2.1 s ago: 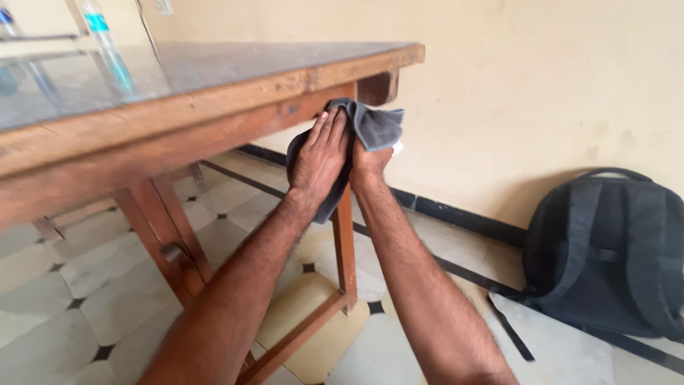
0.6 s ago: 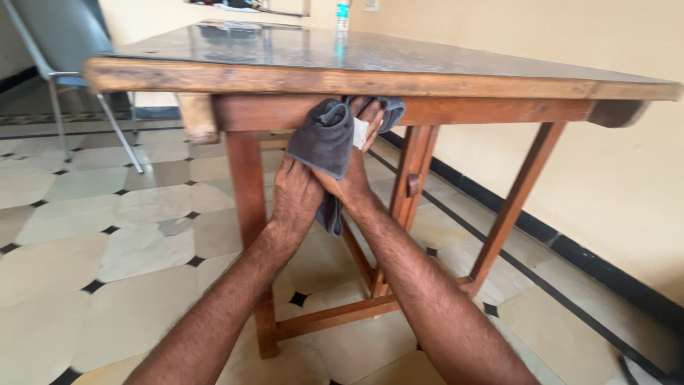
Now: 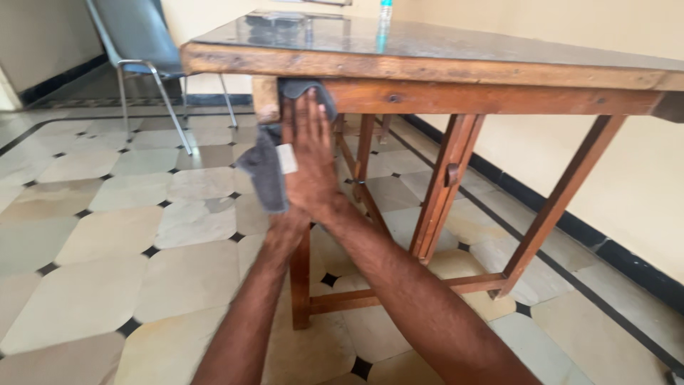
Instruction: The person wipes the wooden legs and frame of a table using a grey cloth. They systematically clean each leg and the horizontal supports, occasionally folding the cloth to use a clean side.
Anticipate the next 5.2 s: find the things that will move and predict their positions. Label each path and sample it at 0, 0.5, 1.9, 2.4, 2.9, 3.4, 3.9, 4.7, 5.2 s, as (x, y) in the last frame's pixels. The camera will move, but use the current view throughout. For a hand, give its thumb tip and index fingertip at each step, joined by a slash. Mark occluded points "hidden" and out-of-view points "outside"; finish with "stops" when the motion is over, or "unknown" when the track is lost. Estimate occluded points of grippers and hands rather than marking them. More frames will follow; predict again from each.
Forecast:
grey cloth: (283, 144) (357, 149) (379, 112) (497, 113) (296, 110) (272, 142) (298, 162) (343, 174) (487, 98)
left hand: (315, 166)/(298, 141) (369, 184)/(336, 152) (402, 111)/(362, 74) (500, 121)/(485, 67) (319, 121)/(293, 95) (316, 152)/(278, 123) (323, 160)/(286, 114) (355, 142)/(339, 115) (518, 101)/(503, 59)
right hand: (252, 161)/(293, 99) (343, 148)/(386, 109) (365, 116)/(403, 50) (472, 92)/(525, 58) (272, 110)/(306, 46) (251, 158)/(242, 93) (270, 163)/(307, 107) (325, 168)/(360, 122) (474, 94)/(518, 53)

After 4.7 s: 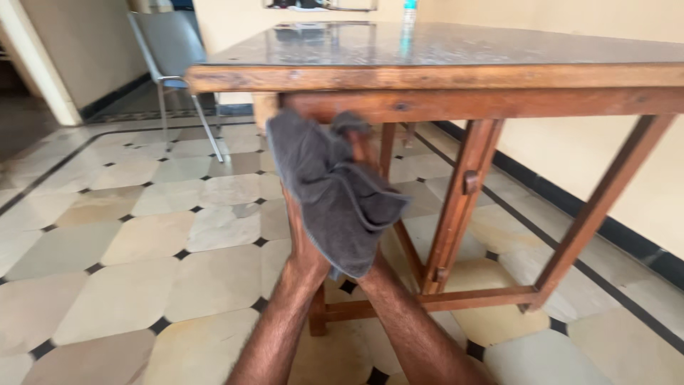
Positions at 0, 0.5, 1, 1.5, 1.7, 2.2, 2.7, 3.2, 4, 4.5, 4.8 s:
grey cloth: (333, 187) (484, 107) outside outside outside outside outside (618, 190) (555, 277) (537, 320) (540, 321)
left hand: (347, 154)/(332, 128) (518, 110)/(501, 66) outside outside outside outside outside (596, 204)/(589, 184) (546, 284)/(535, 268) (533, 341)/(533, 320) (531, 324)/(522, 303)
right hand: (312, 181)/(349, 135) (469, 103)/(514, 60) outside outside outside outside outside (601, 181)/(614, 170) (541, 271)/(546, 264) (527, 321)/(526, 314) (529, 324)/(523, 315)

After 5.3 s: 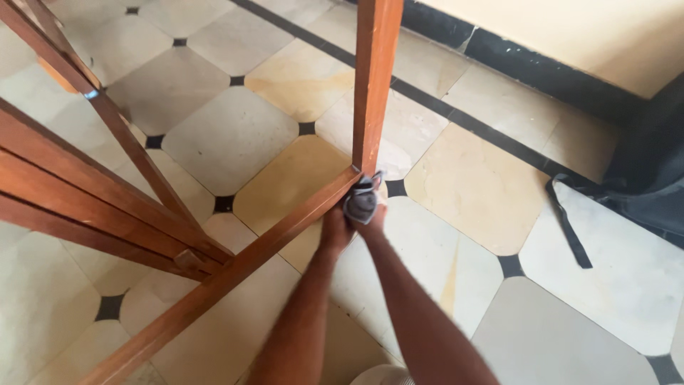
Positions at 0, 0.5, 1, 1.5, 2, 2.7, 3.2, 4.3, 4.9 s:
grey cloth: (363, 200) (341, 244) (248, 375) outside outside outside outside outside outside
left hand: (363, 205)/(356, 184) (335, 273)/(321, 245) outside/(162, 366) outside outside outside outside outside outside
right hand: (346, 202)/(367, 182) (350, 237)/(340, 229) (274, 337)/(280, 307) outside outside outside (234, 384)/(224, 329) outside (284, 307)/(236, 320)

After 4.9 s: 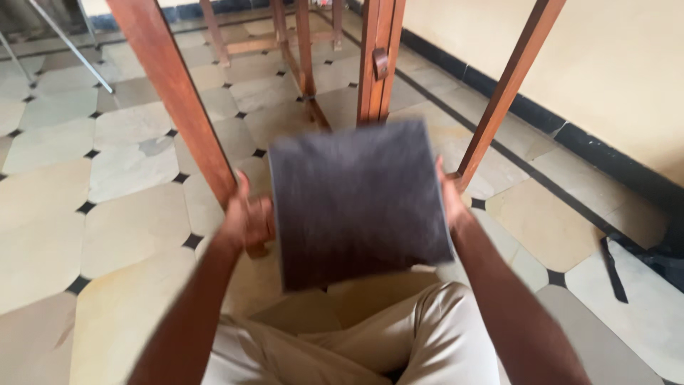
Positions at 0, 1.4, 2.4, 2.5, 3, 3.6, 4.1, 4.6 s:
grey cloth: (359, 203) (373, 169) (363, 117) (362, 118) (358, 125) (365, 119) (361, 116) (365, 120)
left hand: (242, 170)/(298, 196) (305, 143)/(300, 138) (335, 64)/(337, 64) (338, 62)/(339, 61) (350, 64)/(352, 57) (378, 62)/(396, 56) (335, 76)/(362, 80) (338, 84)/(360, 83)
right hand: (443, 156)/(408, 172) (455, 143)/(456, 143) (383, 73)/(360, 82) (395, 75)/(365, 87) (377, 79)/(352, 90) (381, 102)/(376, 101) (401, 117)/(391, 123) (394, 70)/(360, 76)

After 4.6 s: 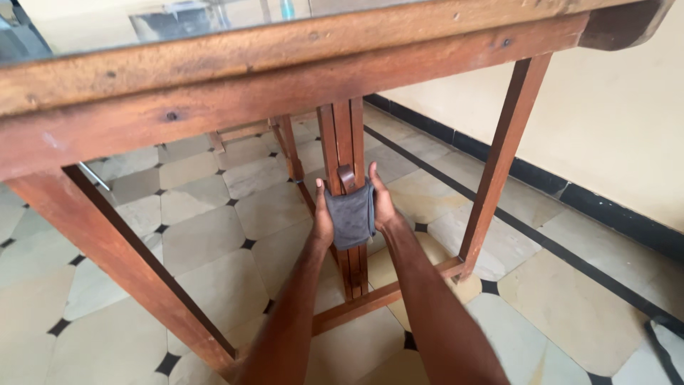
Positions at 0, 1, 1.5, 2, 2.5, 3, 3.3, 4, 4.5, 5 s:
grey cloth: (351, 216) (348, 211) (352, 240) (356, 245) (356, 251) (355, 252) (356, 257) (353, 297) (336, 349) (338, 346)
left hand: (316, 182)/(343, 175) (353, 209)/(336, 191) (354, 239)/(339, 219) (356, 245)/(341, 225) (347, 231)/(344, 219) (355, 240)/(343, 225) (354, 243)/(343, 228) (343, 299)/(333, 290) (331, 312)/(324, 306) (328, 319)/(324, 313)
right hand: (375, 163)/(341, 170) (363, 201)/(355, 191) (365, 234)/(356, 224) (366, 239)/(361, 230) (371, 231)/(364, 221) (372, 241)/(365, 234) (375, 239)/(369, 230) (375, 280)/(383, 266) (384, 313)/(373, 311) (375, 316)/(357, 312)

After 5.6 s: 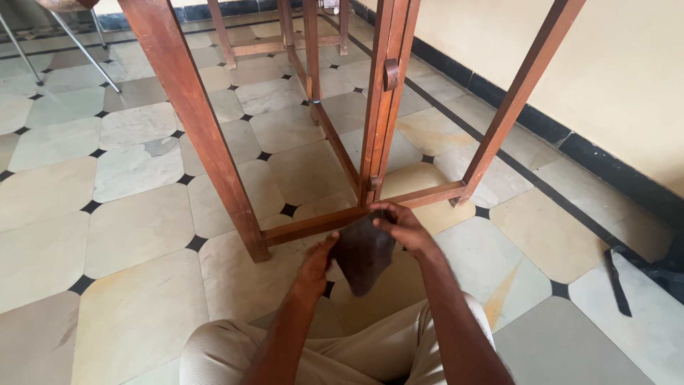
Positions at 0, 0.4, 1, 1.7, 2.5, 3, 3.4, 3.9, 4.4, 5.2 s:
grey cloth: (364, 251) (355, 250) (297, 265) (254, 182) (192, 77) (184, 83) (122, 78) (107, 89) (156, 102) (193, 57)
left hand: (336, 233)/(338, 241) (339, 247)/(327, 222) (282, 244)/(300, 226) (162, 184)/(166, 187) (135, 37)/(122, 5) (125, 34)/(119, 15) (125, 41)/(107, 17) (98, 59)/(83, 54) (131, 65)/(139, 53) (189, 39)/(141, 20)
right hand: (373, 224)/(371, 208) (369, 242)/(361, 221) (310, 218)/(303, 218) (315, 155)/(307, 144) outside outside/(178, 1) (132, 53)/(199, 12) (148, 52)/(177, 28) (146, 112)/(132, 59) (231, 36)/(234, 32)

